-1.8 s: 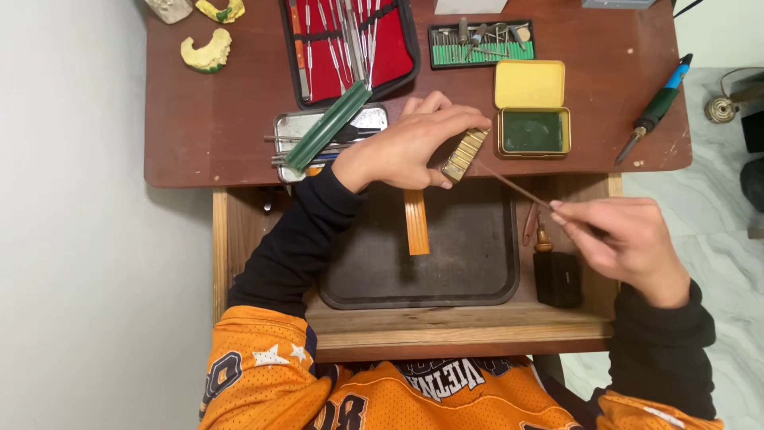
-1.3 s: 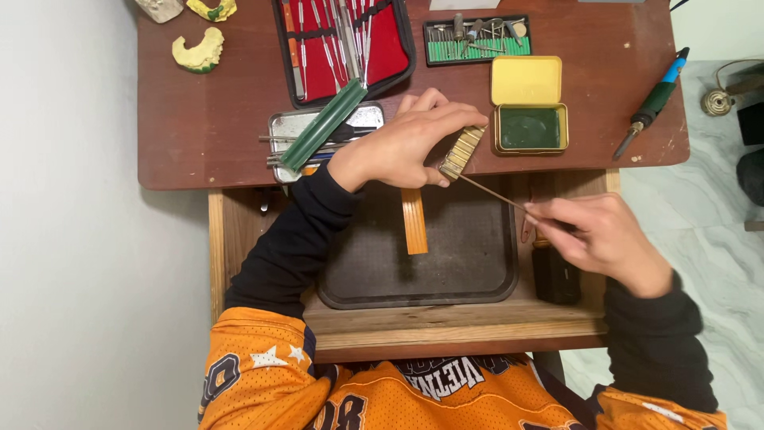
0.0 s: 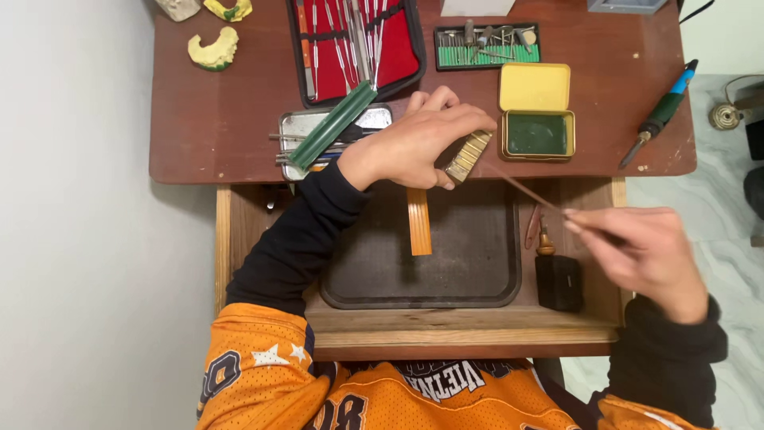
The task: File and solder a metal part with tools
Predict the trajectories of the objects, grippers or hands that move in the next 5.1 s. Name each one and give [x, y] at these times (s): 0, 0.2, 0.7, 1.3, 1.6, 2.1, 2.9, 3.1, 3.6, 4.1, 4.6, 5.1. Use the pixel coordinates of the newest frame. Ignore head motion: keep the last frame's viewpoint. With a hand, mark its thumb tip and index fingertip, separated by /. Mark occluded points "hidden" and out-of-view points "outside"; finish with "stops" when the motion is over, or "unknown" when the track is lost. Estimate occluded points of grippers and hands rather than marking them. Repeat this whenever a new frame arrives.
ridged brass block: [467, 156] [466, 156] [468, 155] [464, 155] [465, 156] [468, 157] [467, 156] [465, 157] [469, 159] [464, 172] [465, 166] [465, 161]
thin metal file: [534, 195] [521, 199] [510, 202] [514, 205] [500, 202] [531, 193] [490, 196] [516, 206] [522, 205] [507, 216] [510, 206] [512, 205]
left hand: [452, 190]/[492, 131] [452, 190]/[492, 130] [452, 190]/[493, 129] [451, 191]/[492, 129] [451, 190]/[493, 128] [451, 189]/[495, 130] [451, 190]/[494, 129] [451, 192]/[492, 130] [460, 183]/[492, 129] [457, 176]/[480, 140] [444, 186]/[478, 132] [451, 185]/[477, 125]
right hand: [571, 236]/[570, 220] [560, 232]/[561, 222] [554, 236]/[548, 227] [557, 240]/[564, 245] [552, 243]/[549, 239] [572, 231]/[562, 216] [537, 228]/[531, 230] [560, 241]/[559, 235] [562, 237]/[559, 228] [551, 244]/[551, 233] [547, 231]/[545, 225] [552, 229]/[542, 218]

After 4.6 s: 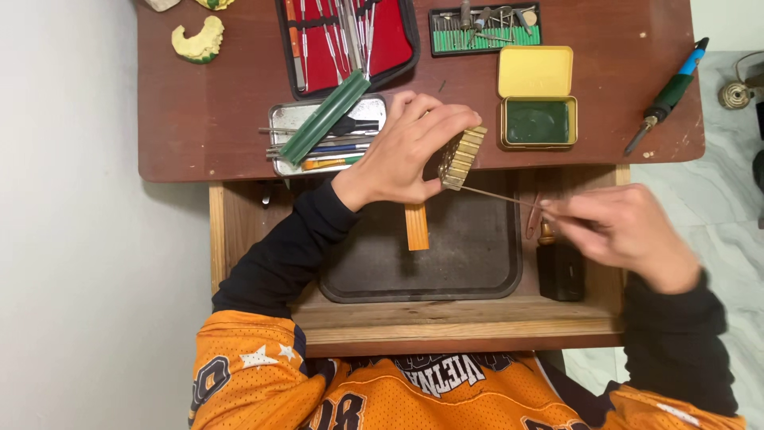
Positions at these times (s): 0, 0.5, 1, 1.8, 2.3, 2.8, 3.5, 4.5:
ridged brass block: [461, 158] [461, 153] [461, 150] [462, 138] [464, 138] [461, 137] [475, 155] [460, 162]
thin metal file: [509, 198] [510, 197] [542, 186] [524, 183] [503, 181] [571, 176] [600, 141] [533, 169]
left hand: [440, 179]/[474, 123] [447, 178]/[473, 115] [458, 177]/[476, 113] [455, 185]/[474, 104] [456, 185]/[476, 103] [460, 190]/[473, 92] [451, 155]/[504, 117] [453, 205]/[482, 90]
right hand: [547, 223]/[544, 217] [552, 222]/[542, 210] [575, 209]/[571, 198] [566, 206]/[563, 202] [536, 206]/[532, 197] [599, 194]/[595, 184] [632, 175]/[638, 171] [574, 201]/[574, 191]

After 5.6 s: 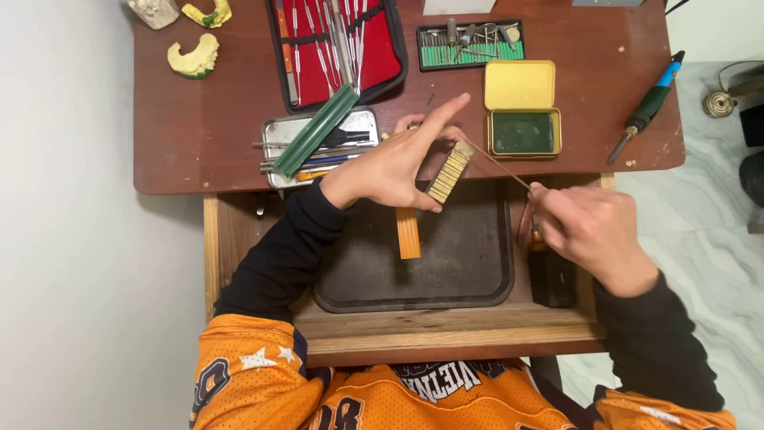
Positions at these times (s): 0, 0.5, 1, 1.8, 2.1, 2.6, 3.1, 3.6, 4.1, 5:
thin metal file: [504, 167] [514, 175] [513, 185] [512, 186] [501, 186] [505, 188] [488, 174] [504, 188] [538, 201] [493, 177]
left hand: [441, 217]/[464, 100] [455, 219]/[458, 149] [450, 186]/[455, 166] stops
right hand: [544, 193]/[541, 201] [548, 210]/[546, 202] [547, 216]/[540, 207] [547, 237]/[532, 226] [527, 223]/[528, 210] [546, 231]/[534, 222] [522, 212]/[514, 205] [545, 236]/[537, 226] [545, 230]/[557, 195] [523, 214]/[518, 203]

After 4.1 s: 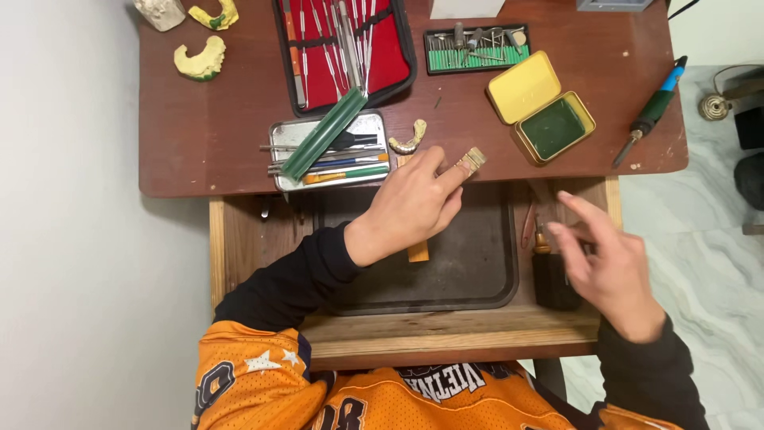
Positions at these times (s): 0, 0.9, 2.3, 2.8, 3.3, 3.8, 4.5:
thin metal file: [547, 203] [502, 179] [490, 162] [491, 165] [508, 186] [519, 197] [520, 196]
right hand: [553, 232]/[566, 197] [531, 216]/[526, 205] [523, 201]/[525, 195] [522, 204]/[525, 199] [542, 225]/[536, 221] [559, 240]/[557, 240] [555, 240]/[552, 234]

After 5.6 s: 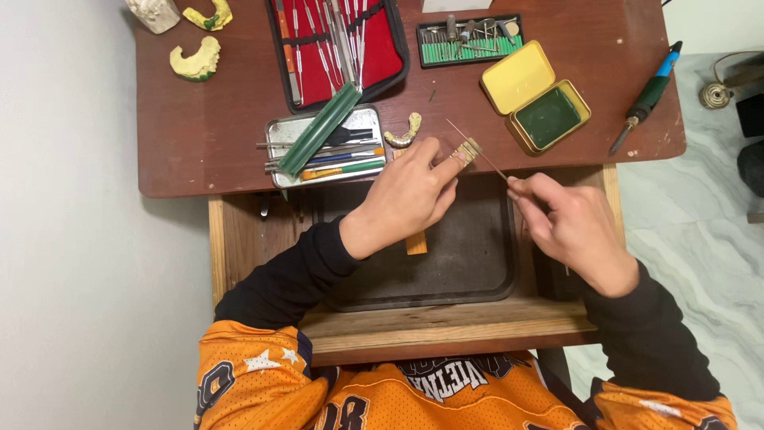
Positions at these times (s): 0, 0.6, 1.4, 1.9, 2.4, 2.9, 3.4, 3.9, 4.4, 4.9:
thin metal file: [486, 156] [514, 188] [581, 199] [547, 188] [412, 277] [279, 196] hidden hidden hidden hidden
green wax bar: [319, 130] [319, 130] [319, 130] [319, 130] [319, 130] [319, 130] [319, 130] [327, 124] [338, 116] [438, 87]
blue and green soldering iron: [649, 96] [649, 96] [649, 96] [649, 96] [649, 96] [649, 96] [649, 96] [647, 97] [675, 80] [639, 98]
left hand: [452, 181]/[464, 157] [452, 181]/[460, 162] [425, 156]/[454, 143] [436, 154]/[455, 147] [282, 114]/[252, 93] [209, 130]/[186, 121] [356, 149]/[353, 135] [319, 137]/[305, 119] [339, 131]/[326, 114] [446, 109]/[433, 49]
right hand: [517, 196]/[522, 191] [552, 234]/[546, 222] [605, 241]/[612, 230] [572, 232]/[581, 222] [410, 289]/[400, 282] [285, 206]/[293, 198] [335, 336]/[346, 331] [648, 78]/[659, 126] [676, 77]/[687, 84] [616, 109]/[617, 97]

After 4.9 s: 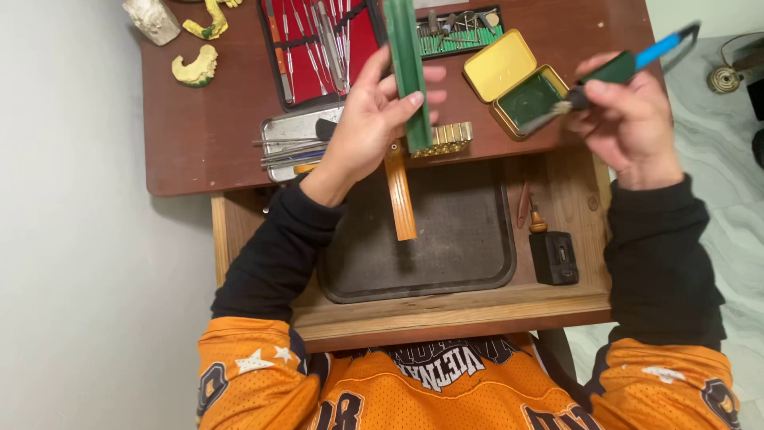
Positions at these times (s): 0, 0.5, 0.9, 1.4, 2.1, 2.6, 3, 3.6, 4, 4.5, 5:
ridged brass block: [444, 140] [444, 140] [442, 140] [440, 114] [439, 140] [445, 137] stops
green wax bar: [407, 72] [402, 76] [427, 116] [453, 117] [426, 106] [374, 73] [363, 87] [367, 100] stops
blue and green soldering iron: [610, 75] [585, 104] [594, 99] [629, 90] [631, 91] [567, 104] [531, 110] [528, 122] stops
left hand: [420, 94]/[406, 39] [412, 94]/[412, 77] [437, 157]/[415, 124] [456, 147]/[436, 125] [436, 155]/[419, 116] [394, 107]/[389, 97] [378, 93]/[374, 75] [385, 100]/[371, 93] stops
right hand: [589, 88]/[590, 76] [559, 107]/[572, 104] [583, 90]/[586, 91] [617, 83]/[620, 81] [616, 86]/[629, 76] [549, 108]/[558, 91] [515, 115]/[521, 103] [513, 122]/[519, 118] [507, 119]/[514, 114] stops

